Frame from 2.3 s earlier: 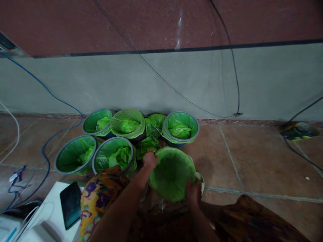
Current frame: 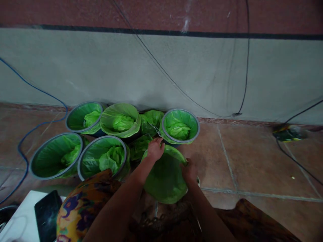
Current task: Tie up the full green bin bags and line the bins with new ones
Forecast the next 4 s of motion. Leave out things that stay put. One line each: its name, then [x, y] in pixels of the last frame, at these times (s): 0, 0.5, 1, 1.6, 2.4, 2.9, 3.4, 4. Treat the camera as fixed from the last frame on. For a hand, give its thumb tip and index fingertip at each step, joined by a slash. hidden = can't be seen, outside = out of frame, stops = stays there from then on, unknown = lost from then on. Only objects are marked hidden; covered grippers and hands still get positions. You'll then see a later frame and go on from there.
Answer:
left hand: [163, 144]/[163, 140] [165, 149]/[165, 148] [161, 151]/[163, 145] [166, 146]/[167, 146] [160, 151]/[161, 145] [164, 141]/[165, 141] [166, 150]/[168, 149] [166, 141]/[168, 140]

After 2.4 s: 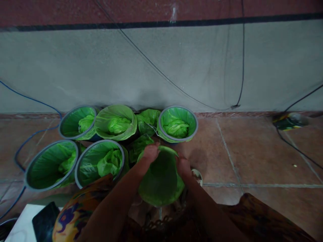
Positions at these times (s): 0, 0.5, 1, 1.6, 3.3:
small waste bin: [161, 177] [167, 173] [165, 176] [169, 170] [167, 177]
empty green bin liner: [161, 175] [167, 172] [165, 174] [169, 169] [167, 175]
left hand: [159, 151]/[159, 145] [162, 141]/[163, 141] [165, 149]/[167, 148] [164, 141]/[166, 139] [165, 151]/[166, 149]
right hand: [177, 157]/[177, 156] [184, 149]/[182, 148] [173, 150]/[173, 149] [194, 157]/[193, 154] [176, 154]/[174, 151]

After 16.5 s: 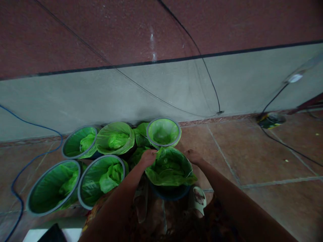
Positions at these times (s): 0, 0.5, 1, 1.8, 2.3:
left hand: [156, 155]/[159, 159] [160, 158]/[164, 158] [163, 159]/[165, 160] [153, 150]/[157, 149] [152, 162]/[151, 160]

